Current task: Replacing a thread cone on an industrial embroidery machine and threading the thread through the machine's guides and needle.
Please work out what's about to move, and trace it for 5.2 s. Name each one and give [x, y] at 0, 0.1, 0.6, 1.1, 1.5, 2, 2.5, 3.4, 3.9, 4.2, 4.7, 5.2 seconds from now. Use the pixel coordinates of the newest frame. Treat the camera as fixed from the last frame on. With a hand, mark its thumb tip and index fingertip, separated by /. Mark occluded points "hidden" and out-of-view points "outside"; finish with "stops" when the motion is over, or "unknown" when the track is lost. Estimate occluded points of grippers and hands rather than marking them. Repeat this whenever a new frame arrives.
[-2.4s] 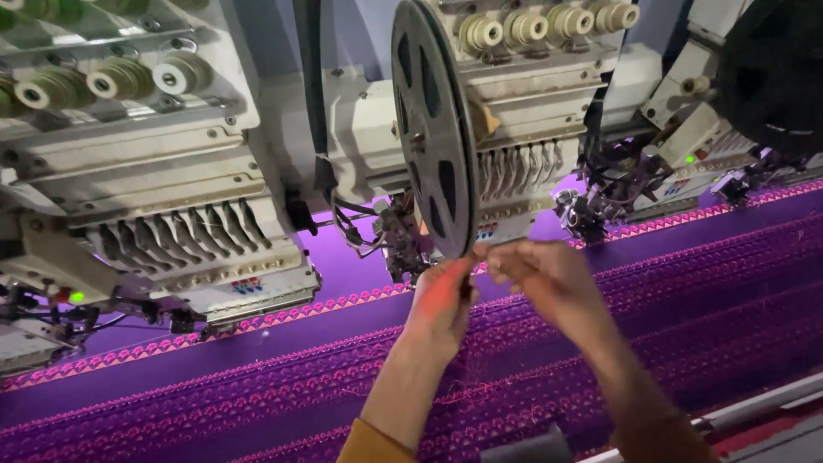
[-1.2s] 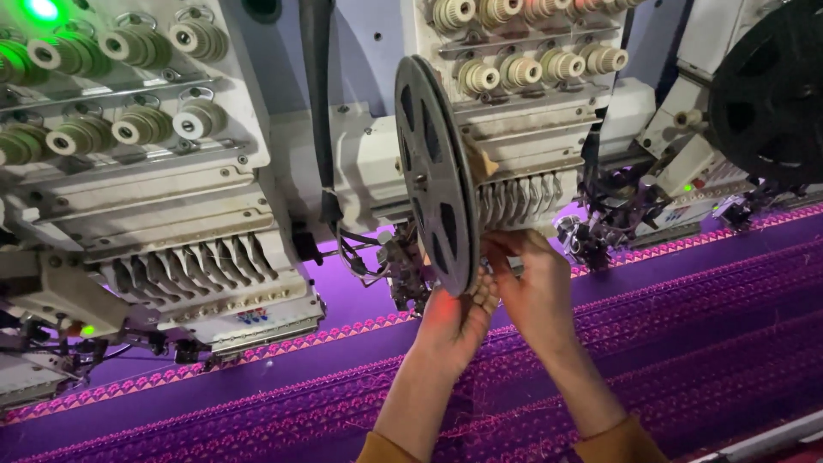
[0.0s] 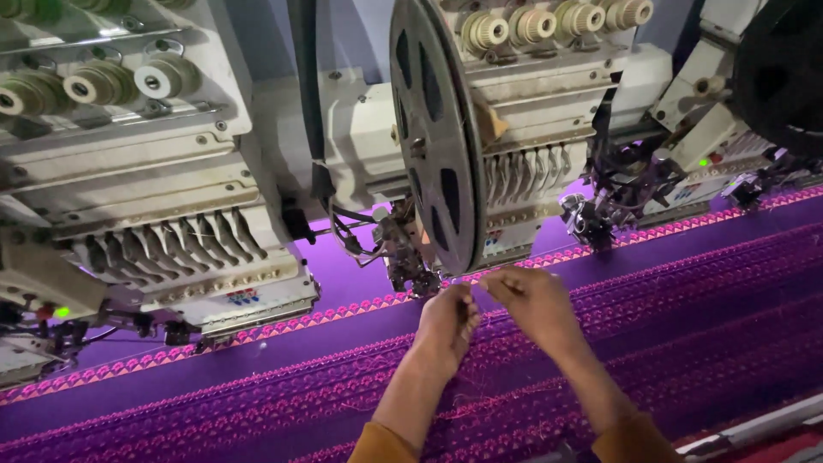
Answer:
thin pink embroidery thread: [473, 283] [474, 278] [472, 278] [474, 282] [468, 279] [463, 305] [458, 293] [463, 287] [484, 313] [461, 314] [465, 307] [468, 305]
left hand: [471, 294]/[468, 296] [469, 285]/[470, 292] [462, 280]/[465, 287] [470, 282]/[464, 287] [466, 291]/[459, 299] [462, 305]/[469, 322] [455, 296]/[453, 301] [453, 312]/[454, 287] [477, 287]/[477, 305] [478, 331]/[470, 327] [458, 309]/[459, 318] [458, 302]/[465, 322]
right hand: [488, 283]/[481, 286] [481, 278]/[481, 272] [482, 259]/[480, 258] [477, 268]/[477, 270] [483, 274]/[480, 272] [479, 312]/[463, 299] [467, 298]/[464, 294] [467, 293]/[469, 287] [505, 388]/[526, 391] [465, 363]/[447, 295] [481, 313]/[472, 311] [480, 313]/[473, 313]

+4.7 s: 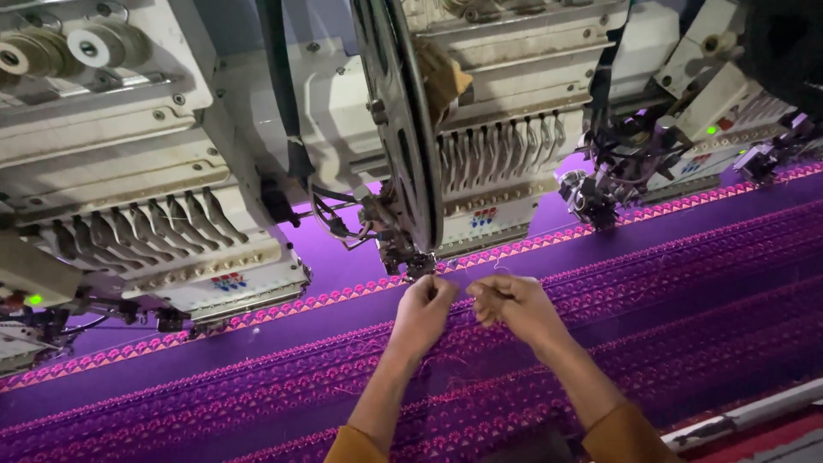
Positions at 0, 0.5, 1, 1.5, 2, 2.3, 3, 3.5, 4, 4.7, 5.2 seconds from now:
thin pink embroidery thread: [463, 287] [466, 285] [469, 288] [461, 286] [461, 285] [461, 289] [452, 269] stops
left hand: [455, 289]/[457, 299] [455, 283]/[463, 303] [464, 281]/[472, 310] [448, 296]/[456, 296] [458, 267]/[465, 309] [459, 285]/[467, 300] [436, 276]/[438, 288] [444, 281]/[441, 292] stops
right hand: [479, 293]/[470, 291] [477, 293]/[470, 294] [481, 297]/[472, 293] [474, 295]/[467, 290] [472, 293]/[465, 288] [469, 298]/[460, 294] [466, 275]/[467, 274] stops

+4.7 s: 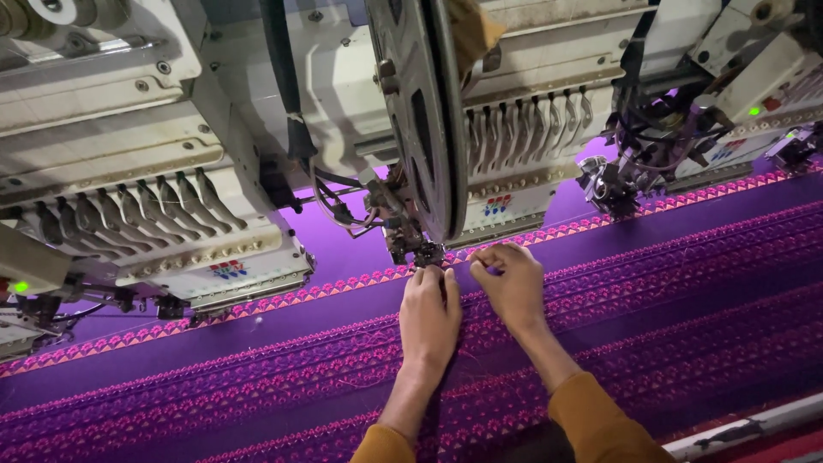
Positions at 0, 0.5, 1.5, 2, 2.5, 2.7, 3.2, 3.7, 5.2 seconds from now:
left hand: [450, 273]/[448, 285] [450, 274]/[449, 282] [449, 275]/[448, 273] [453, 286]/[450, 264] [465, 285]/[458, 256] [466, 284]/[457, 256] [458, 285]/[451, 258] [460, 274]/[460, 269] [467, 275]/[470, 302]
right hand: [473, 268]/[475, 261] [471, 267]/[474, 260] [475, 265]/[477, 261] [472, 267]/[476, 261] [473, 262]/[477, 257] [473, 263]/[476, 255] [467, 267]/[474, 257] [474, 276]/[475, 269] [473, 286]/[464, 281]

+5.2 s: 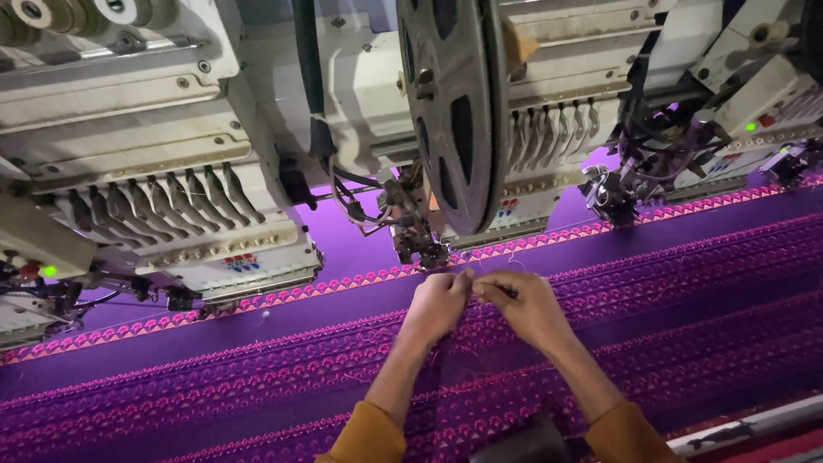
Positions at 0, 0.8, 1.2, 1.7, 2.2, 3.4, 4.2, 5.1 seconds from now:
thin pink embroidery thread: [473, 278] [464, 275] [465, 274] [461, 260] [461, 260] [469, 257] [487, 282] [484, 291]
left hand: [472, 277]/[474, 304] [458, 263]/[465, 295] [454, 267]/[455, 276] [441, 265]/[436, 279] [446, 269]/[438, 281] [462, 264]/[463, 265] [485, 312]/[488, 317] [457, 288]/[485, 285]
right hand: [478, 288]/[470, 283] [477, 287]/[470, 278] [477, 286]/[472, 279] [476, 268]/[476, 262] [475, 269]/[476, 262] [474, 259]/[475, 253] [498, 263]/[485, 266] [504, 329]/[491, 340]

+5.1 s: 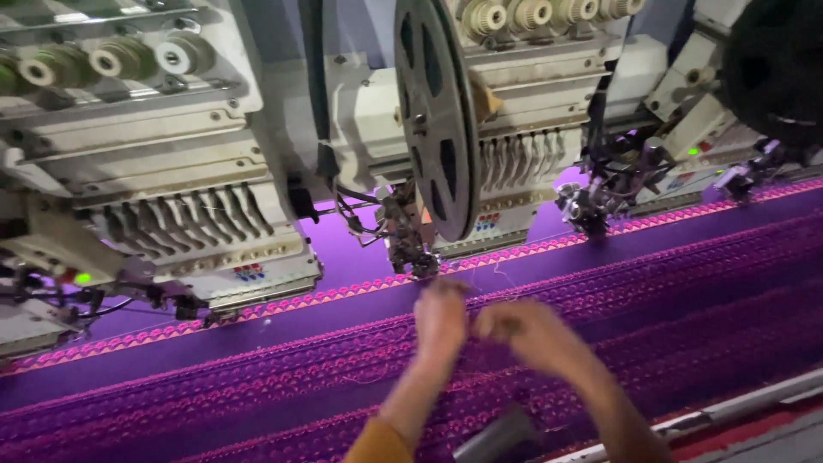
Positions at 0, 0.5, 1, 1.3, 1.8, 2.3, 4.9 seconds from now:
thin pink embroidery thread: [471, 296] [463, 287] [474, 285] [489, 278] [489, 278] [489, 278] hidden
empty dark plastic thread cone: [498, 436] [498, 436] [498, 436] [489, 441] [517, 409] [545, 366] hidden
tangle of pink scrap thread: [463, 383] [463, 383] [463, 383] [444, 371] [413, 352] hidden hidden
left hand: [446, 295]/[472, 292] [456, 338]/[463, 353] [426, 342]/[442, 335] [476, 376]/[476, 337] [369, 382]/[389, 361] [483, 409]/[462, 347] unknown
right hand: [490, 331]/[478, 341] [452, 245]/[458, 257] [483, 287]/[482, 297] [500, 461]/[476, 424] [521, 430]/[516, 397] [520, 367]/[515, 353] unknown

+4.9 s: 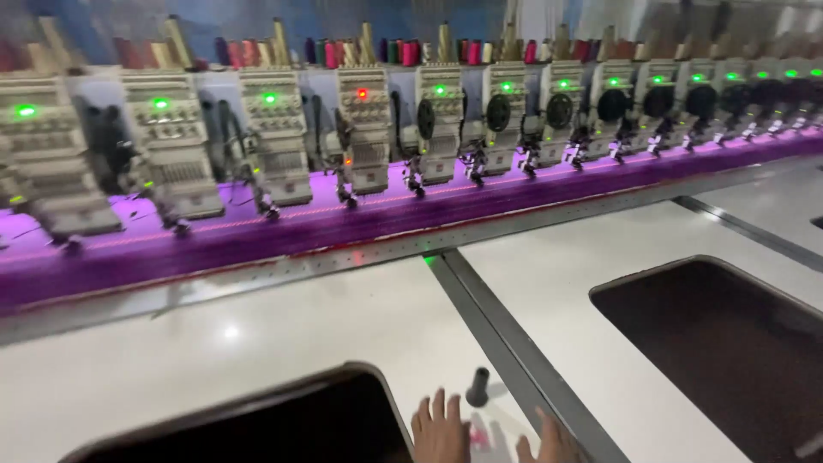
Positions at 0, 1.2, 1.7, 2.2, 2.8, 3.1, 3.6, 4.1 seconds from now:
left hand: [470, 425]/[459, 397] outside outside outside outside outside outside outside
right hand: [524, 441]/[540, 407] outside outside outside outside outside outside outside

